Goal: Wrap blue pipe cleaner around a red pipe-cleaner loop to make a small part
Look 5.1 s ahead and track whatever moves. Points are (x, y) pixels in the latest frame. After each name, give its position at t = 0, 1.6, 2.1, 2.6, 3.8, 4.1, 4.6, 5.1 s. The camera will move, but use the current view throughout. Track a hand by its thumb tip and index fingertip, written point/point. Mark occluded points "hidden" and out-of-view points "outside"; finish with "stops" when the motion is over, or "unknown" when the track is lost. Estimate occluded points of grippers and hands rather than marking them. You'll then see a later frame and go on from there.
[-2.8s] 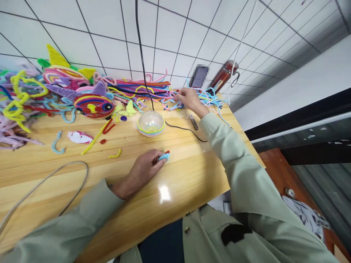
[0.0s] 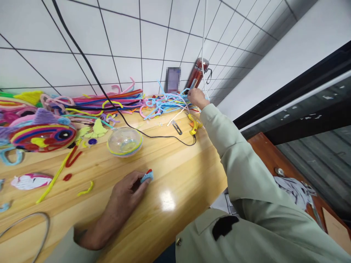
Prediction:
tangled bunch of light blue pipe cleaners: (170, 102) (172, 102) (171, 101) (171, 102) (172, 98) (172, 94) (170, 95) (168, 99)
right hand: (190, 96)/(188, 96) (195, 105)/(197, 106) (194, 96)/(190, 96) (192, 108)/(193, 105) (193, 89)/(190, 89) (192, 78)/(191, 78) (195, 73)/(194, 76) (188, 76)/(191, 79)

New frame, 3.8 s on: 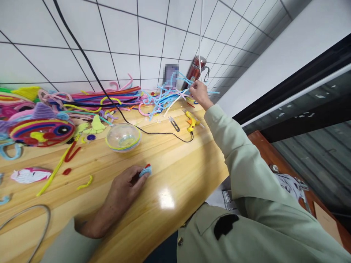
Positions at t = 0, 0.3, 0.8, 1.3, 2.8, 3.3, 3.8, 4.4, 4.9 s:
long light blue pipe cleaner: hidden hidden hidden (180, 81) (190, 70) (189, 51) (188, 75) (182, 124) (184, 117)
left hand: (147, 173)/(147, 174) (147, 173)/(147, 176) (147, 172)/(147, 176) (147, 173)/(147, 175) (147, 173)/(147, 176) (147, 173)/(146, 177) (148, 173)/(147, 177) (146, 172)/(146, 167) (146, 173)/(146, 174)
right hand: (191, 87)/(188, 87) (190, 76)/(189, 76) (192, 71)/(192, 73) (186, 74)/(189, 77) (193, 57)/(196, 60) (208, 45)/(206, 42) (201, 57)/(201, 64) (177, 94)/(182, 101) (179, 83)/(179, 91)

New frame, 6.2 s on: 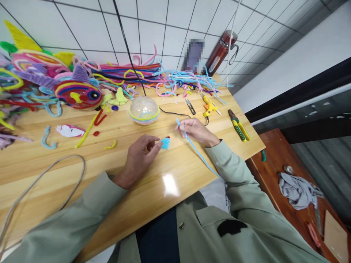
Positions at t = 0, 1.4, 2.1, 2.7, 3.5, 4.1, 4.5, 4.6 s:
long light blue pipe cleaner: (196, 150) (184, 139) (190, 109) (197, 108) (191, 143) (185, 133) (183, 124) (183, 131)
left hand: (158, 142)/(159, 142) (148, 130)/(145, 136) (180, 158)/(179, 158) (179, 159)/(176, 167) (176, 149)/(177, 159) (178, 155)/(171, 159) (174, 152)/(167, 155) (177, 154)/(169, 154)
right hand: (178, 126)/(176, 132) (180, 142)/(181, 145) (180, 111)/(180, 117) (191, 107)/(184, 108) (197, 134)/(189, 135) (200, 129)/(198, 117) (223, 119)/(224, 115) (232, 124)/(238, 120)

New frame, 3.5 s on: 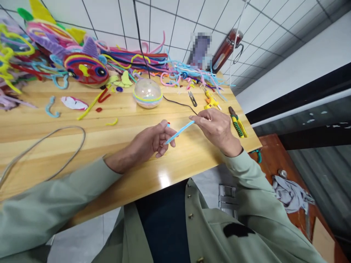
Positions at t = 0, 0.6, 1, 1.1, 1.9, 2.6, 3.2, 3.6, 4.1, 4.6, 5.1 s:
long light blue pipe cleaner: (189, 124) (184, 113) (184, 106) (183, 114) (190, 129) (179, 125) (178, 116) (177, 117) (181, 119) stops
left hand: (175, 123)/(174, 138) (176, 134)/(169, 139) (172, 132)/(165, 136) (175, 134)/(167, 135) (176, 148)/(173, 151) (165, 131)/(163, 127) (170, 126)/(166, 128) (170, 126)/(166, 127) (172, 127)/(162, 130) (172, 128)/(163, 132) (169, 130)/(162, 134)
right hand: (196, 118)/(188, 120) (200, 115)/(199, 104) (223, 114)/(224, 111) (230, 120)/(237, 117) (202, 135)/(202, 123) (182, 123)/(178, 124) (177, 115)/(175, 117) (176, 120)/(174, 119) (177, 121)/(177, 123) stops

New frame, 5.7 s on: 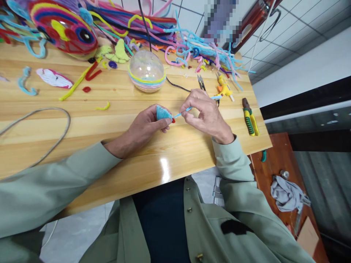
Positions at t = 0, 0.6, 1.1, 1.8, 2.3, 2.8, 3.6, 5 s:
small blue and red pipe-cleaner part: (164, 114) (165, 115) (167, 116) (164, 110) (171, 106) stops
long light blue pipe cleaner: (189, 109) (188, 110) (188, 110) (189, 109) (180, 110) (184, 137) (167, 165) (167, 146)
yellow and green pliers: (249, 117) (249, 117) (249, 117) (249, 117) (249, 117) (249, 117) (281, 113) (204, 101)
left hand: (179, 121)/(166, 123) (179, 122)/(168, 123) (179, 125)/(169, 126) (169, 115)/(162, 109) (169, 114)/(165, 120) (176, 113)/(165, 120) (178, 120)/(169, 120) (194, 91)/(193, 100)
right hand: (182, 113)/(182, 115) (177, 116)/(181, 117) (178, 116)/(180, 117) (179, 114)/(182, 114) (177, 114)/(172, 112) (211, 121)/(211, 108) (287, 121)/(264, 120) (190, 121)/(189, 120)

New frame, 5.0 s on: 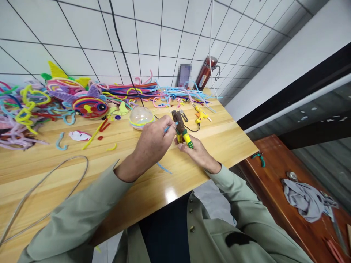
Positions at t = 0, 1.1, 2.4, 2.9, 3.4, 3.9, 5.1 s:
long light blue pipe cleaner: (160, 166) (164, 169) hidden (154, 177) (173, 168) (199, 167) (195, 163)
yellow and green pliers: (182, 129) (189, 133) (195, 134) (231, 128) (233, 131) stops
left hand: (171, 126)/(172, 132) (180, 131)/(179, 139) (185, 140)/(183, 147) (189, 134)/(184, 137) (183, 129)/(180, 131) (183, 130)/(178, 131) (180, 134)/(175, 135)
right hand: (176, 144)/(176, 144) (189, 145)/(190, 145) (198, 147)/(200, 149) (226, 132)/(234, 133) (214, 130)/(216, 126) (179, 142)/(178, 149) (209, 132)/(209, 130)

